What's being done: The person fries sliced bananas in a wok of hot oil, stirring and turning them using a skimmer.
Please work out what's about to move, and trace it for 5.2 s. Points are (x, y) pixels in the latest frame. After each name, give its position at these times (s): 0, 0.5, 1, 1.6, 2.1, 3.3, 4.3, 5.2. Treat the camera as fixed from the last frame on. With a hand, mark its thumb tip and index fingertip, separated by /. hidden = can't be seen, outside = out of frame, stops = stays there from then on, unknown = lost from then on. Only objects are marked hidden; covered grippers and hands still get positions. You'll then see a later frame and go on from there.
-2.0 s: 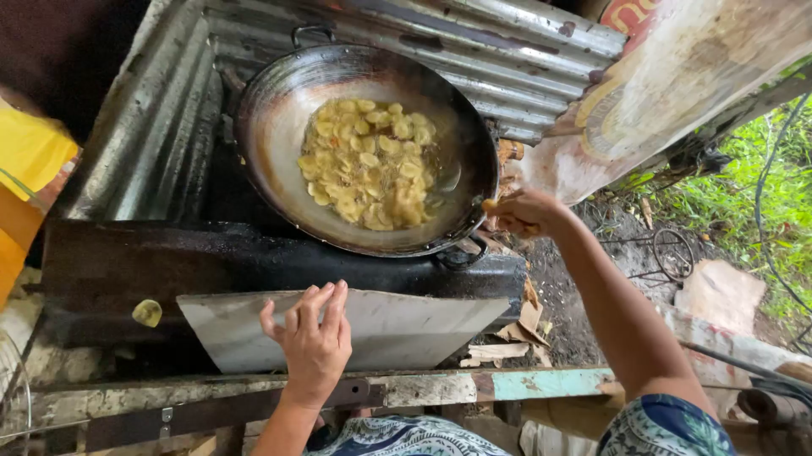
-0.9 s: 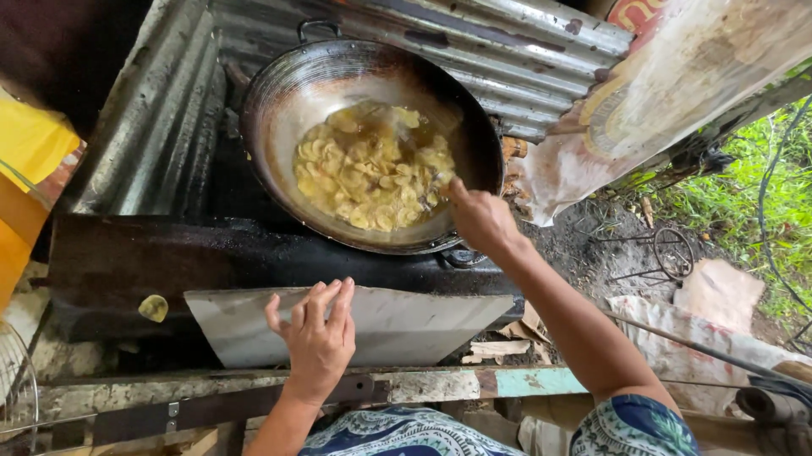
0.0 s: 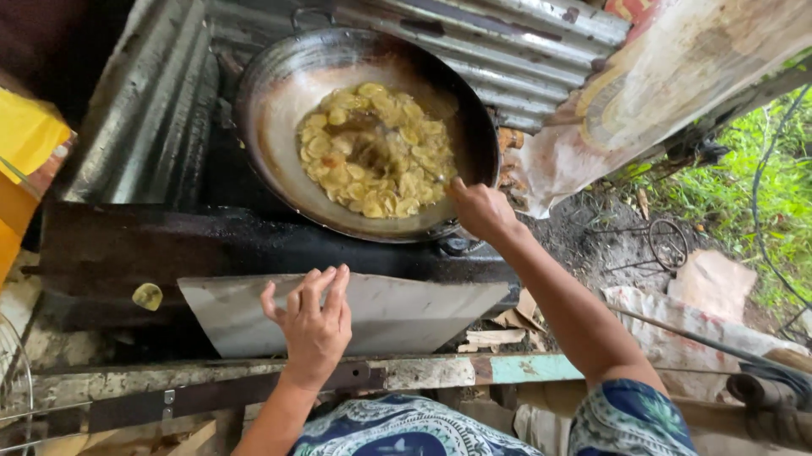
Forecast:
wire skimmer with wooden handle: (412, 166) (424, 169) (464, 162) (404, 141) (431, 183) (403, 150) (453, 198) (428, 132)
right hand: (458, 196)/(455, 188) (480, 212)/(472, 198) (491, 203)/(490, 203) (440, 168)/(432, 168) (479, 206)/(475, 205) (446, 185)/(436, 172) (489, 226)/(480, 214) (458, 173)/(452, 169)

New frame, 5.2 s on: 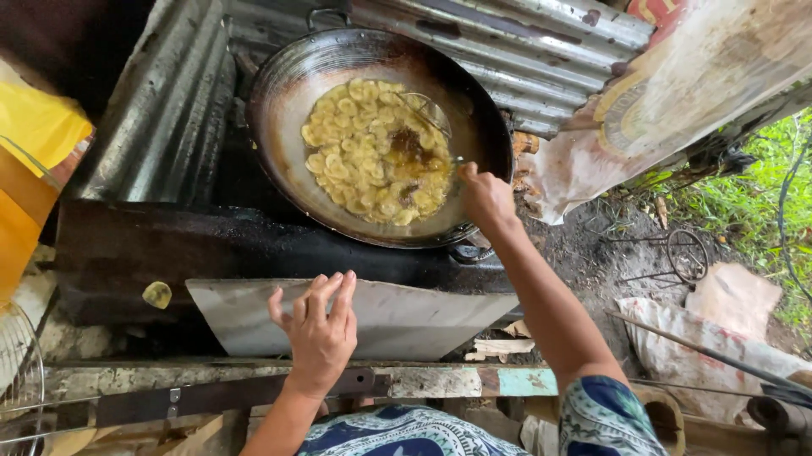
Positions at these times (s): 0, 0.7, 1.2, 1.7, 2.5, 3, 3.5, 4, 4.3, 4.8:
wire skimmer with wooden handle: (440, 137) (373, 130) (406, 153) (433, 189) (430, 158) (380, 111) (411, 174) (436, 142) (387, 114) (402, 156)
right hand: (469, 179)/(464, 175) (422, 172)/(411, 155) (449, 190)/(441, 179) (484, 232)/(479, 215) (467, 195)/(460, 188) (421, 167)/(420, 157) (457, 197)/(450, 192) (465, 178)/(458, 173) (422, 155)/(417, 145) (447, 192)/(441, 182)

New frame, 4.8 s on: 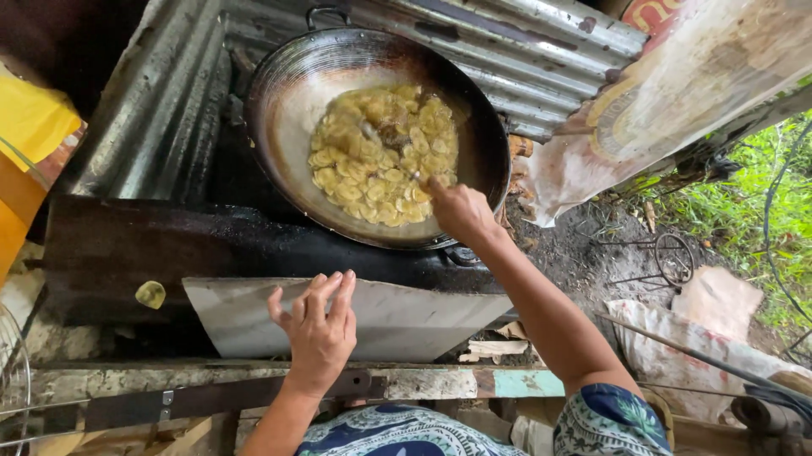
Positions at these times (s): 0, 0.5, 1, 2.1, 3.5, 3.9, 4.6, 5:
wire skimmer with wooden handle: (400, 157) (446, 179) (444, 147) (436, 101) (384, 155) (449, 115) (452, 133) (438, 136)
batch of yellow banana slices: (382, 155) (373, 155) (379, 155) (372, 155) (358, 137) (391, 127) (373, 148) (381, 157)
right hand: (445, 194)/(438, 183) (490, 218)/(487, 215) (476, 192)/(473, 178) (466, 150)/(467, 139) (410, 175)/(407, 189) (481, 181)/(471, 180) (482, 189)/(479, 181) (477, 186)/(469, 176)

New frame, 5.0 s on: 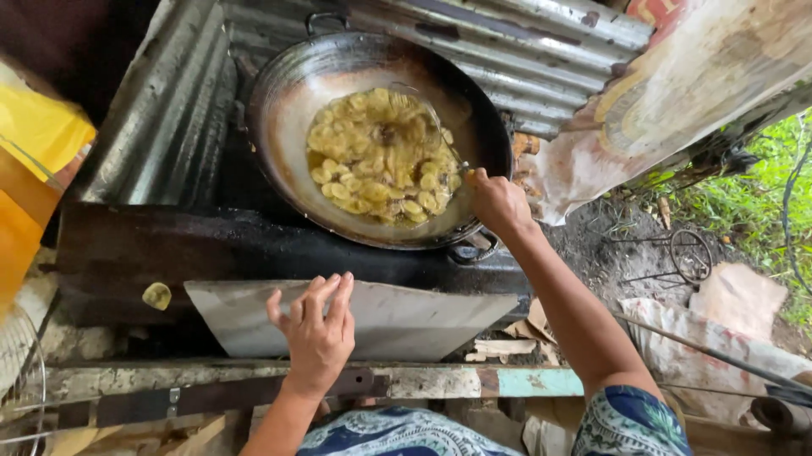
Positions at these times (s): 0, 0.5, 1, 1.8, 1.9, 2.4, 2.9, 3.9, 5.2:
wire skimmer with wooden handle: (438, 133) (393, 141) (425, 169) (431, 136) (422, 131) (470, 119) (431, 182) (449, 112) (470, 166)
batch of yellow banana slices: (382, 156) (370, 150) (383, 152) (368, 152) (373, 151) (384, 152) (365, 154) (379, 153) (374, 148)
right hand: (478, 182)/(470, 173) (435, 176)/(428, 166) (490, 212)/(477, 186) (462, 171)/(462, 158) (455, 163)/(449, 157) (507, 157)/(506, 147) (469, 190)/(473, 204) (487, 165)/(492, 154) (507, 206)/(509, 206)

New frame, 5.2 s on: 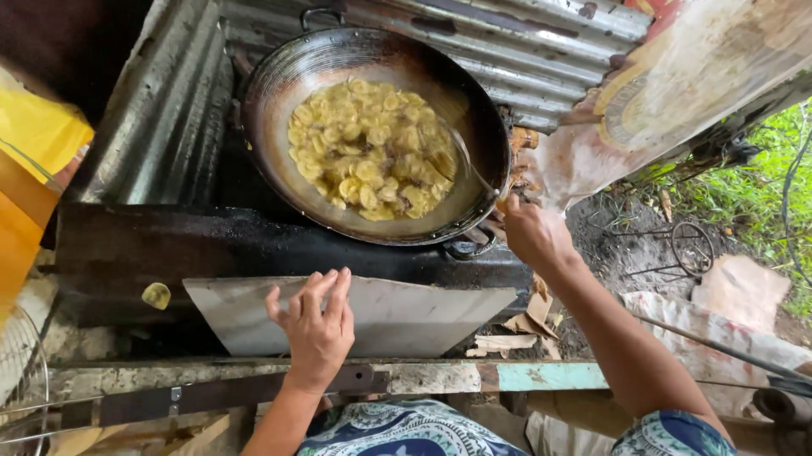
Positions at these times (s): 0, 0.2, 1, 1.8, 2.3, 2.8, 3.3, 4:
wire skimmer with wooden handle: (467, 165) (451, 176) (418, 114) (451, 143) (468, 181) (383, 163) (409, 127) (396, 134)
batch of yellow banana slices: (370, 148) (375, 153) (374, 147) (387, 156) (370, 152) (353, 141) (373, 145) (377, 139)
right hand: (504, 205)/(506, 204) (489, 206)/(497, 215) (454, 140)/(454, 136) (480, 172)/(475, 167) (504, 206)/(519, 226) (413, 180)/(413, 191) (452, 176)/(453, 181) (439, 170)/(432, 159)

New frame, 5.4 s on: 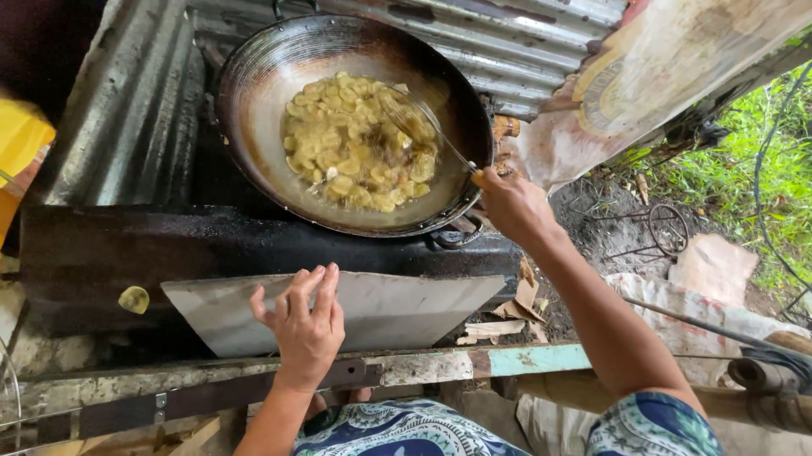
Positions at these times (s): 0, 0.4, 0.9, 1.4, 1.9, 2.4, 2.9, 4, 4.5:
wire skimmer with wooden handle: (438, 134) (444, 196) (414, 139) (407, 147) (440, 171) (378, 129) (436, 192) (383, 128) (409, 105)
right hand: (484, 185)/(481, 185) (485, 221)/(483, 229) (449, 173)/(448, 167) (475, 184)/(461, 172) (495, 185)/(471, 174) (425, 160)/(401, 135) (505, 212)/(476, 204) (418, 167)/(400, 162) (449, 141)/(435, 127)

